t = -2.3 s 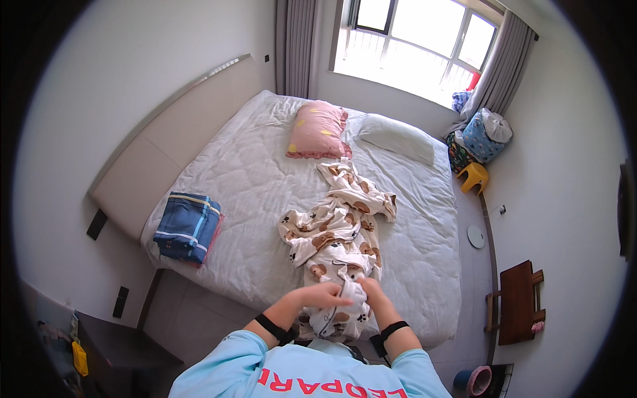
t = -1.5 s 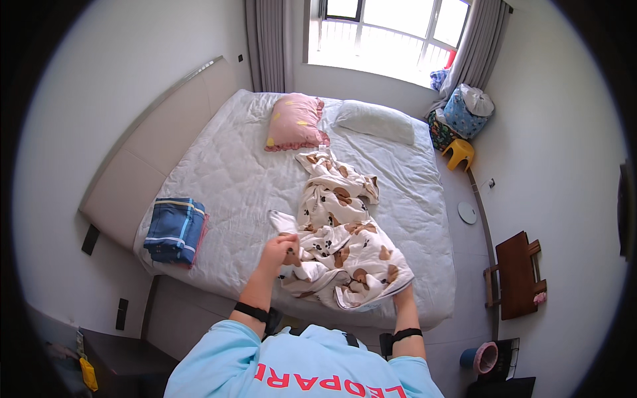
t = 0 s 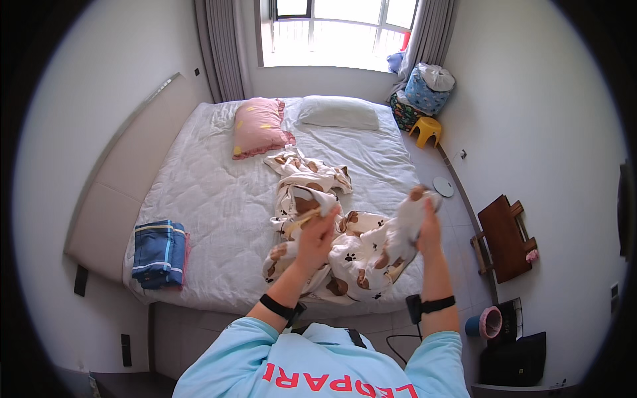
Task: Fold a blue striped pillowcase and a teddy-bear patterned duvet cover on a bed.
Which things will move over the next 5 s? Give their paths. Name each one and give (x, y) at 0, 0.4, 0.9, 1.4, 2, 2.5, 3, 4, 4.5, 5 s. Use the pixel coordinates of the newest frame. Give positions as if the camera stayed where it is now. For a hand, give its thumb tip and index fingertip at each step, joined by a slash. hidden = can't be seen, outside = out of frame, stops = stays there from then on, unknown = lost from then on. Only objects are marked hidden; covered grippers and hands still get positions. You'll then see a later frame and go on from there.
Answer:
teddy-bear patterned duvet cover: (333, 234) (320, 221) (329, 220) (345, 229) (325, 220) (349, 242) (353, 236) (331, 240) (339, 261) (340, 243)
left hand: (330, 227)/(335, 209) (357, 270)/(364, 266) (357, 250)/(363, 242) (358, 171)/(359, 167) (180, 149)/(185, 146) (338, 195)/(340, 178) (345, 178)/(349, 178) (188, 181)/(203, 189) (214, 214)/(224, 223) (390, 267)/(377, 251)
right hand: (434, 200)/(419, 200) (367, 244)/(367, 234) (377, 248)/(372, 235) (369, 257)/(370, 253) (479, 217)/(481, 214) (420, 214)/(418, 208) (420, 237)/(419, 234) (449, 307)/(446, 306) (424, 305)/(425, 307) (371, 275)/(369, 255)

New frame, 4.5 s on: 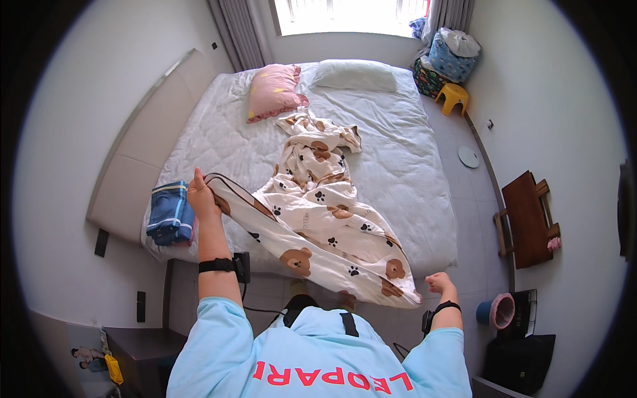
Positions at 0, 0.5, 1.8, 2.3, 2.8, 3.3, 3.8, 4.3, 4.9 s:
teddy-bear patterned duvet cover: (318, 214) (308, 191) (341, 189) (321, 164) (337, 173) (344, 170) (352, 159) (326, 98) (355, 185)
left hand: (197, 165)/(207, 174) (359, 219)/(346, 201) (342, 236)/(348, 227) (342, 221)/(350, 213) (348, 228)/(346, 225) (368, 220)/(372, 220) (336, 102)/(338, 102) (272, 91)/(269, 83) (289, 197)/(296, 197)
right hand: (426, 276)/(427, 279) (342, 228)/(344, 207) (459, 232)/(465, 218) (370, 230)/(370, 217) (432, 270)/(440, 262) (418, 282)/(426, 271) (441, 185)/(444, 178) (468, 94)/(474, 87) (505, 266)/(498, 274)

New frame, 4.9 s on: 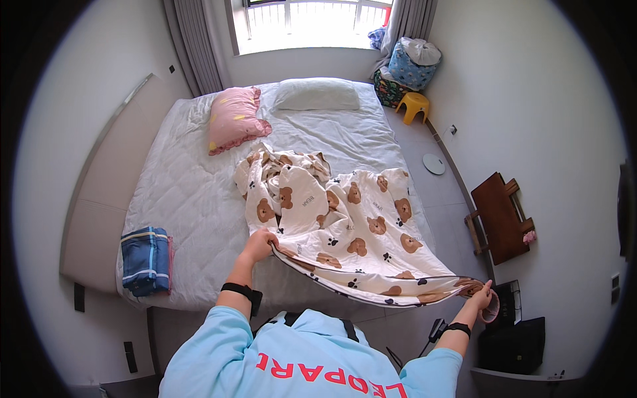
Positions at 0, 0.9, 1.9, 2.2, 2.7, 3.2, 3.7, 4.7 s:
teddy-bear patterned duvet cover: (338, 224) (314, 207) (332, 214) (333, 212) (325, 209) (323, 218) (333, 218) (304, 227)
left hand: (271, 242)/(279, 243) (323, 268)/(327, 261) (304, 224)/(305, 229) (316, 211)/(313, 213) (315, 198)/(314, 197) (285, 248)/(285, 249) (296, 242)/(301, 243) (234, 267)/(241, 264)
right hand: (490, 278)/(484, 284) (376, 274)/(370, 269) (402, 311)/(398, 305) (401, 302)/(398, 296) (396, 299)/(392, 291) (391, 289)/(390, 286) (400, 301)/(399, 296) (377, 277)/(375, 273)

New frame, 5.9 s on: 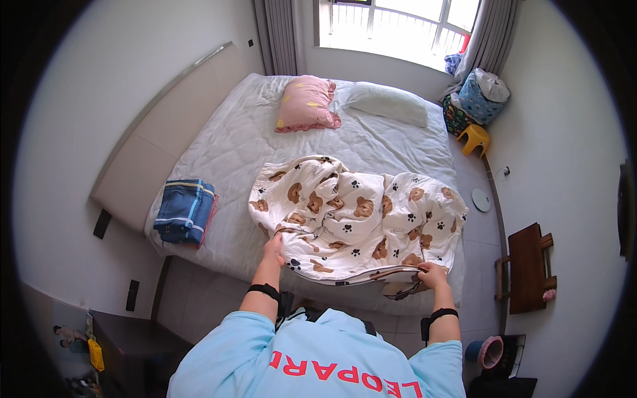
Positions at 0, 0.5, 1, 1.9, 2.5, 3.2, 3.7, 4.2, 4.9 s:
teddy-bear patterned duvet cover: (353, 219) (351, 206) (341, 206) (354, 210) (358, 201) (356, 207) (348, 205) (344, 227) (299, 218)
left hand: (281, 230)/(286, 232) (341, 234)/(344, 237) (262, 209)/(256, 207) (310, 215)/(306, 224) (337, 182)/(338, 179) (325, 210)/(328, 206) (327, 249)/(331, 232) (303, 258)/(303, 254) (191, 213)/(196, 208)
right hand: (420, 269)/(420, 263) (346, 255)/(344, 237) (353, 281)/(339, 272) (361, 263)/(362, 262) (356, 257)/(357, 256) (350, 259)/(352, 258) (330, 236)/(333, 236) (315, 272)/(318, 266) (320, 254)/(326, 250)

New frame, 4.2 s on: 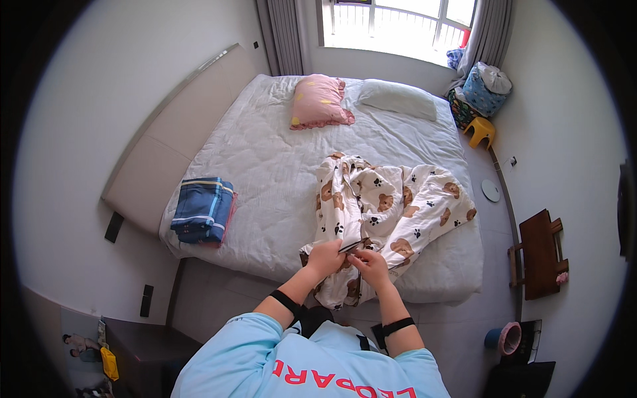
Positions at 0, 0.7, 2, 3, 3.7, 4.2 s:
teddy-bear patterned duvet cover: (378, 214) (332, 209) (337, 193) (361, 205) (339, 212) (335, 199)
left hand: (340, 247)/(339, 243) (218, 209)/(222, 205) (304, 227)/(307, 211) (313, 225)/(313, 220) (265, 202)/(269, 202) (300, 215)/(302, 205)
right hand: (353, 259)/(355, 253) (353, 244)/(357, 239) (313, 202)/(310, 204) (346, 234)/(342, 232) (403, 241)/(413, 240) (313, 209)/(311, 217)

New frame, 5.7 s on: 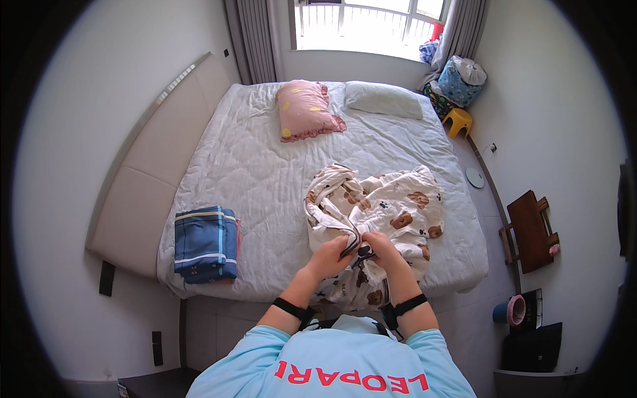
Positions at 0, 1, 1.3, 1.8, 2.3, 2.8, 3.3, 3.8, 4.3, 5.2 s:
teddy-bear patterned duvet cover: (373, 219) (404, 221) (401, 235) (383, 239) (366, 232) (350, 231) (358, 238) (377, 133) (397, 136) (391, 235)
left hand: (355, 255)/(350, 241) (375, 184)/(377, 178) (331, 163)/(343, 160) (280, 159)/(290, 156) (220, 205)/(226, 198) (221, 213)/(226, 207) (295, 260)/(288, 255) (274, 89)/(269, 87) (221, 170)/(227, 154) (315, 277)/(308, 274)
right hand: (362, 234)/(359, 235) (411, 227)/(421, 216) (447, 256)/(450, 254) (452, 276)/(448, 275) (451, 236)/(452, 234) (461, 252)/(459, 248) (423, 305)/(427, 306) (451, 105)/(450, 95) (525, 170)/(526, 164) (478, 258)/(477, 255)

